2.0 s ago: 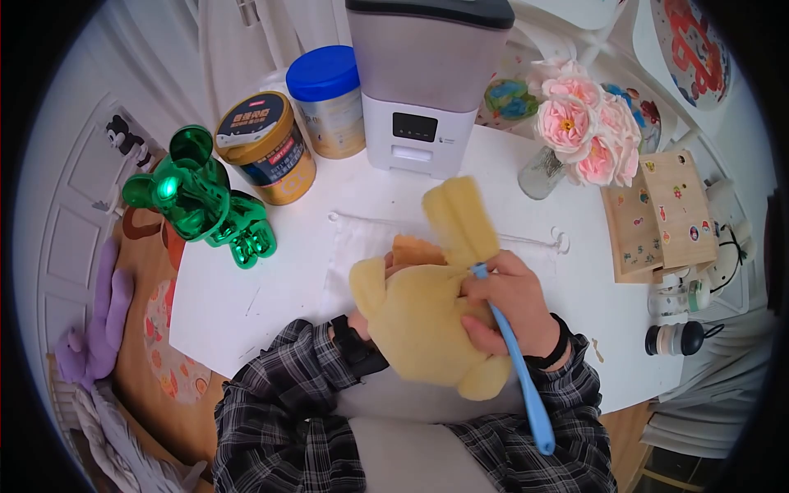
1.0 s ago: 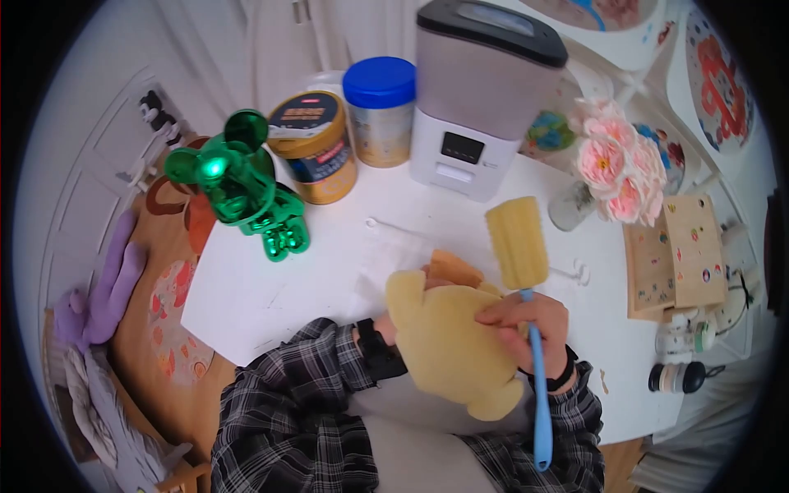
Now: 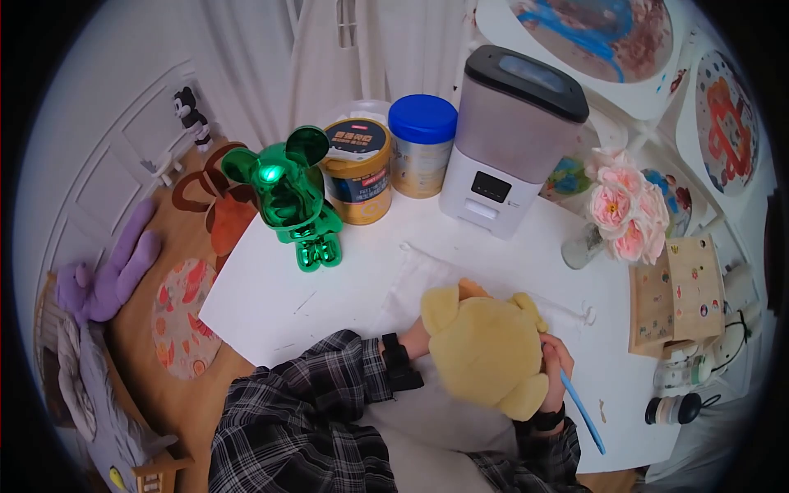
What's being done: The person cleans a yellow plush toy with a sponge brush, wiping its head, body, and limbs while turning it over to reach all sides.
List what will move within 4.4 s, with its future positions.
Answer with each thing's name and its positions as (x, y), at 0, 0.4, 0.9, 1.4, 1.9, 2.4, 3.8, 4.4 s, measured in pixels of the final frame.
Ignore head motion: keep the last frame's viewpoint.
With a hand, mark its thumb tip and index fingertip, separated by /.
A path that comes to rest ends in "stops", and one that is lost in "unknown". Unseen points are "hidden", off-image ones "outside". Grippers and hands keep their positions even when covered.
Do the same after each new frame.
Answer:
yellow plush dog toy: (485, 348) (480, 350) (481, 351) (483, 352) (482, 351) (497, 346) (499, 329) (505, 316)
yellow sponge brush with blue handle: (561, 372) (555, 365) (556, 357) (564, 351) (555, 360) (576, 391) (573, 393) (553, 410)
left hand: (474, 321)/(489, 309) (478, 324)/(491, 314) (501, 341)/(511, 328) (497, 335)/(504, 326) (480, 330)/(486, 319) (481, 326)/(484, 310) (479, 322)/(487, 309) (475, 329)/(485, 327)
right hand: (548, 345)/(535, 339) (545, 348)/(535, 339) (549, 345)/(539, 337) (561, 348)/(562, 346) (556, 350)/(552, 350) (556, 348)/(550, 351) (562, 354)/(554, 351) (548, 421)/(552, 386)

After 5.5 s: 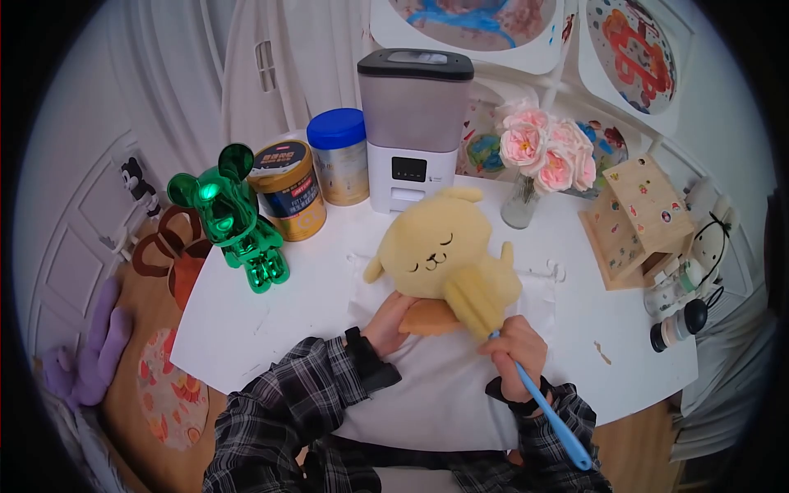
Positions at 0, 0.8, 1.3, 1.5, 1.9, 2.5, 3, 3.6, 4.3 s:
yellow sponge brush with blue handle: (501, 344) (534, 312) (522, 319) (497, 332) (498, 332) (520, 310) (531, 311) (489, 343) (526, 310)
right hand: (500, 348)/(492, 346) (529, 316)/(517, 315) (508, 327)/(502, 320) (493, 336)/(482, 333) (497, 329)/(488, 322) (514, 318)/(504, 307) (516, 322)/(509, 314) (486, 346)/(478, 337) (519, 313)/(513, 306)

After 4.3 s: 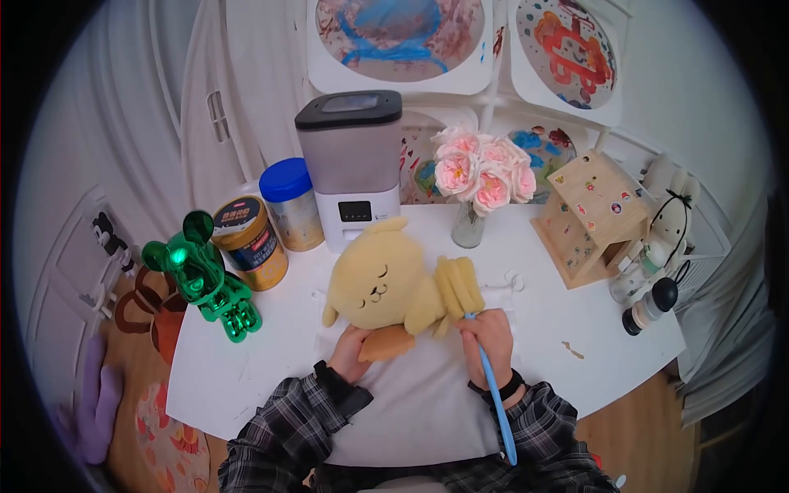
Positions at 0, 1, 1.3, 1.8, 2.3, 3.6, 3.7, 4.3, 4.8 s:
yellow sponge brush with blue handle: (473, 328) (465, 336) (464, 334) (454, 343) (449, 340) (455, 331) stops
right hand: (468, 331)/(460, 327) (458, 339)/(454, 332) (458, 336)/(453, 332) (446, 356)/(440, 340) (443, 352)/(437, 338) (447, 341)/(443, 326) stops

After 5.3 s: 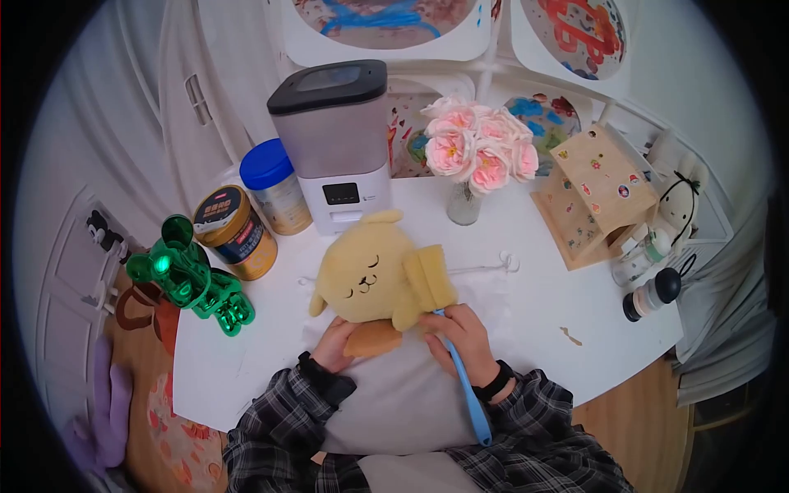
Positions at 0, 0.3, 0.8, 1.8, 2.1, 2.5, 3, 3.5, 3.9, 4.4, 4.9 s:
yellow plush dog toy: (372, 279) (373, 279) (376, 279) (387, 281) (385, 283) (382, 282) (371, 285) (364, 284) (364, 284) (370, 282) (384, 290)
yellow sponge brush with blue handle: (443, 323) (438, 320) (440, 322) (464, 314) (460, 324) (449, 337) (444, 338) (431, 337) (427, 345) (468, 343) (474, 333)
right hand: (432, 335)/(427, 318) (426, 336)/(421, 313) (427, 338)/(422, 315) (443, 335)/(443, 312) (453, 331)/(445, 323) (443, 345)/(432, 335) (437, 349)/(426, 336) (424, 358)/(415, 335) (421, 361)/(414, 340) (445, 357)/(444, 336) (460, 340)/(461, 336)

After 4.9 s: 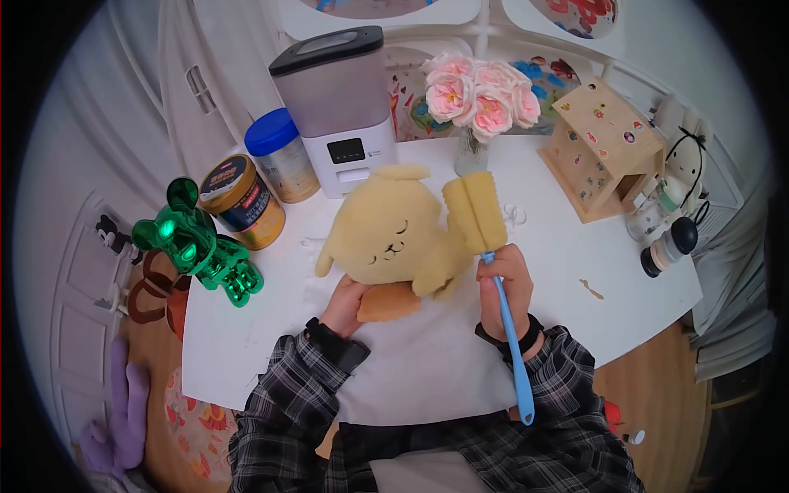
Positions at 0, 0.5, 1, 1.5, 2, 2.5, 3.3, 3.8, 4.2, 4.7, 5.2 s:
yellow plush dog toy: (394, 240) (397, 247) (380, 232) (376, 230) (370, 239) (382, 238) (388, 235) (369, 226) (368, 226) (372, 227) (380, 233)
yellow sponge brush with blue handle: (492, 267) (469, 256) (485, 240) (442, 282) (426, 278) (452, 298) (464, 255) (467, 274) (436, 293) (473, 258) (470, 255)
left hand: (376, 275)/(387, 261) (381, 278)/(393, 265) (369, 270)/(381, 257) (369, 268)/(380, 254) (371, 266)/(381, 252) (375, 266)/(381, 250) (374, 266)/(385, 255) (364, 265)/(373, 250) (362, 267)/(371, 250) (361, 269)/(371, 253) (366, 265)/(377, 252)
right hand: (477, 278)/(478, 271) (460, 274)/(454, 263) (467, 261)/(461, 247) (439, 290)/(427, 278) (423, 286)/(409, 281) (444, 310)/(430, 308) (445, 278)/(440, 265) (458, 287)/(450, 282) (429, 302)/(424, 299) (462, 259)/(455, 267) (454, 273)/(450, 255)

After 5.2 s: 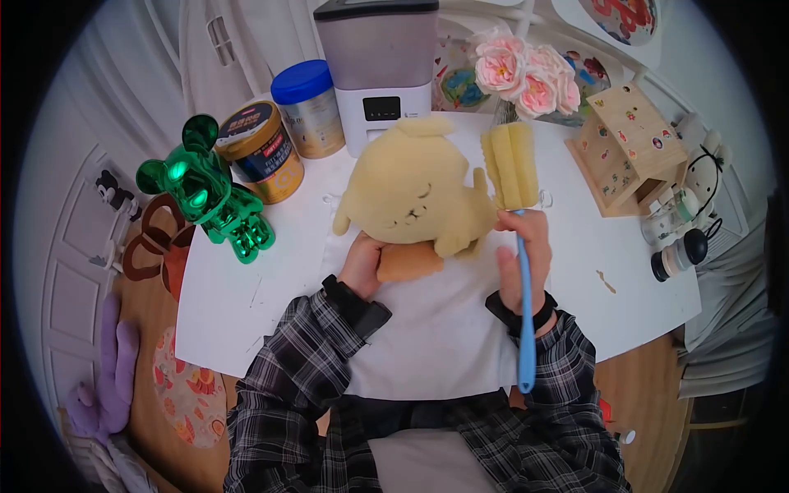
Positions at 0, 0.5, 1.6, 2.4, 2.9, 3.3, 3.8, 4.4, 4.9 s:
yellow plush dog toy: (413, 195) (411, 207) (431, 241) (448, 250) (450, 258) (453, 255) (445, 253) (404, 187) (396, 185)
yellow sponge brush with blue handle: (520, 224) (498, 241) (515, 251) (593, 224) (571, 250) (582, 224) (535, 218) (535, 223) (515, 233)
left hand: (395, 227)/(406, 215) (401, 218)/(414, 207) (437, 238)/(441, 212) (434, 254)/(433, 227) (437, 253)/(434, 227) (436, 252)/(433, 226) (432, 251)/(434, 226) (387, 222)/(399, 211) (385, 221)/(399, 211)
right hand: (503, 241)/(498, 222) (483, 250)/(488, 229) (521, 269)/(514, 259) (604, 230)/(586, 238) (583, 250)/(569, 265) (595, 228)/(577, 227) (552, 213)/(537, 214) (541, 222)/(535, 217) (507, 245)/(506, 239)

